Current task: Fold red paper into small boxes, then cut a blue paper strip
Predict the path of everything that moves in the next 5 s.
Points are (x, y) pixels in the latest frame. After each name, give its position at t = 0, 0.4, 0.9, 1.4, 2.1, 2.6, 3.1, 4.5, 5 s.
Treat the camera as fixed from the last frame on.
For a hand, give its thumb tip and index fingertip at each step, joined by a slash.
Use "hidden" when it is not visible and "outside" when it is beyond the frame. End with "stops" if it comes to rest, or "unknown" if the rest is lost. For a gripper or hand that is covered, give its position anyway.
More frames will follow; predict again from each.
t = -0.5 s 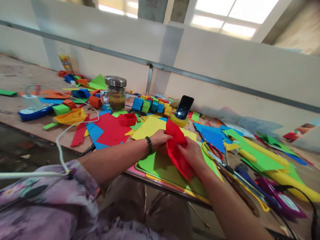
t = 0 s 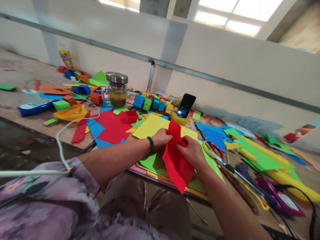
red paper sheet, partly folded into a box: (177, 157) (175, 158) (176, 161) (172, 164) (174, 166) (171, 166) stops
left hand: (174, 139)/(176, 137) (171, 140)/(174, 139) (172, 143)/(174, 143) (172, 143)/(175, 146) (174, 142)/(174, 145) (177, 144)/(177, 144) (173, 149)/(175, 148) (171, 145)/(167, 147) unknown
right hand: (178, 144)/(180, 145) (178, 146)/(178, 143) (179, 146)/(175, 146) (176, 145)/(174, 146) (175, 146)/(173, 151) (179, 146)/(176, 148) (176, 148)/(173, 146) (174, 149)/(171, 149) (174, 147)/(170, 146)

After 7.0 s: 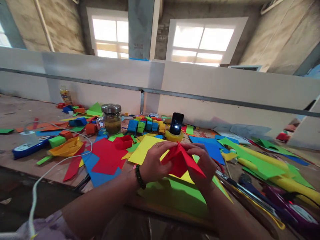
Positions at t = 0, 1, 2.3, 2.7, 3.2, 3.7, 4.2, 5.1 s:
red paper sheet, partly folded into a box: (180, 160) (175, 170) (172, 185) (169, 185) (171, 184) (169, 190) (172, 192) (172, 191)
left hand: (174, 159)/(179, 144) (166, 147)/(170, 146) unknown
right hand: (183, 154)/(186, 155) (184, 148)/(177, 144) (175, 160)/(171, 159) (172, 160)/(170, 159) (174, 162)/(173, 159) (171, 163)/(170, 162) stops

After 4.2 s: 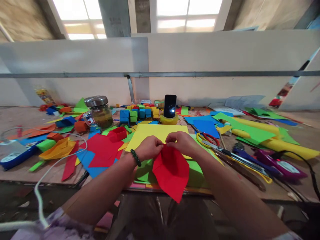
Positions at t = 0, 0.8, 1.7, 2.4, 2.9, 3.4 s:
left hand: (161, 146)/(161, 154) (160, 148)/(161, 148) (160, 148)/(160, 147) (161, 149)/(161, 146) (162, 148)/(161, 146) (160, 148)/(162, 148)

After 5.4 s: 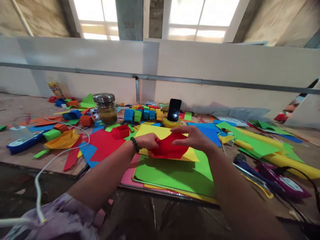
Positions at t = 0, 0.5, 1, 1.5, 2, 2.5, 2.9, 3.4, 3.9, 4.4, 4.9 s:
red paper sheet, partly folded into a box: (169, 147) (173, 149) (173, 150) (174, 154) (178, 155) (176, 158) (172, 159) (168, 159) (169, 143) (169, 139) (177, 136)
left hand: (155, 148)/(159, 150) (164, 143)/(168, 143) (164, 143)/(167, 145) (169, 147)/(170, 146) (167, 150)/(169, 149) (175, 153)/(173, 148) (169, 149)/(174, 151) (166, 150)/(168, 151) (173, 145)/(172, 128) (170, 139)/(172, 131) (169, 140)/(173, 131)
right hand: (174, 139)/(172, 130) (178, 145)/(182, 146) (178, 145)/(174, 145) (177, 147)/(169, 148) (173, 141)/(175, 147) (177, 148)/(177, 151) (175, 147)/(172, 149) (171, 149)/(168, 141) (177, 133)/(173, 130) (175, 131)/(168, 127) (179, 125)/(182, 117)

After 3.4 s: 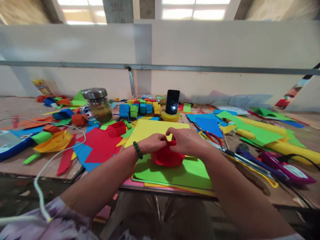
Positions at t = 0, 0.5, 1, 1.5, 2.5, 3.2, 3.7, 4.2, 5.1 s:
red paper sheet, partly folded into a box: (169, 155) (169, 138) (167, 134) (177, 131) (172, 139) (174, 150) (174, 153) (173, 151) (178, 119)
left hand: (165, 146)/(168, 146) (173, 140)/(170, 121) (169, 134)/(170, 125) (168, 135)/(172, 126) (165, 134)/(165, 138) (166, 139)/(167, 144) (164, 141)/(164, 146) (166, 135)/(165, 143) (169, 128)/(173, 119)
right hand: (171, 144)/(167, 136) (176, 127)/(171, 123) (174, 125)/(166, 121) (178, 119)/(181, 109) (180, 124)/(177, 115) (177, 141)/(167, 140) (177, 145)/(168, 145) (172, 144)/(168, 146) (174, 123)/(173, 120)

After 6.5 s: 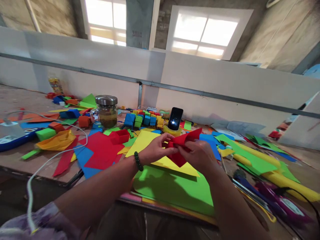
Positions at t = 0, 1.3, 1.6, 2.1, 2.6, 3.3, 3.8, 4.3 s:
red paper sheet, partly folded into a box: (182, 145) (181, 148) (180, 148) (178, 149) (177, 149) (177, 145) stops
left hand: (180, 151)/(176, 142) (178, 153)/(176, 143) (177, 150)/(173, 142) (175, 150)/(174, 143) (175, 150)/(172, 142) (176, 154)/(174, 143) (175, 153)/(179, 146) (177, 158)/(181, 144)
right hand: (179, 144)/(183, 153) (178, 145)/(181, 153) (177, 146)/(180, 154) (178, 147)/(180, 151) (178, 144)/(178, 149) (176, 148)/(176, 151) (176, 147)/(174, 147) (175, 146)/(174, 148)

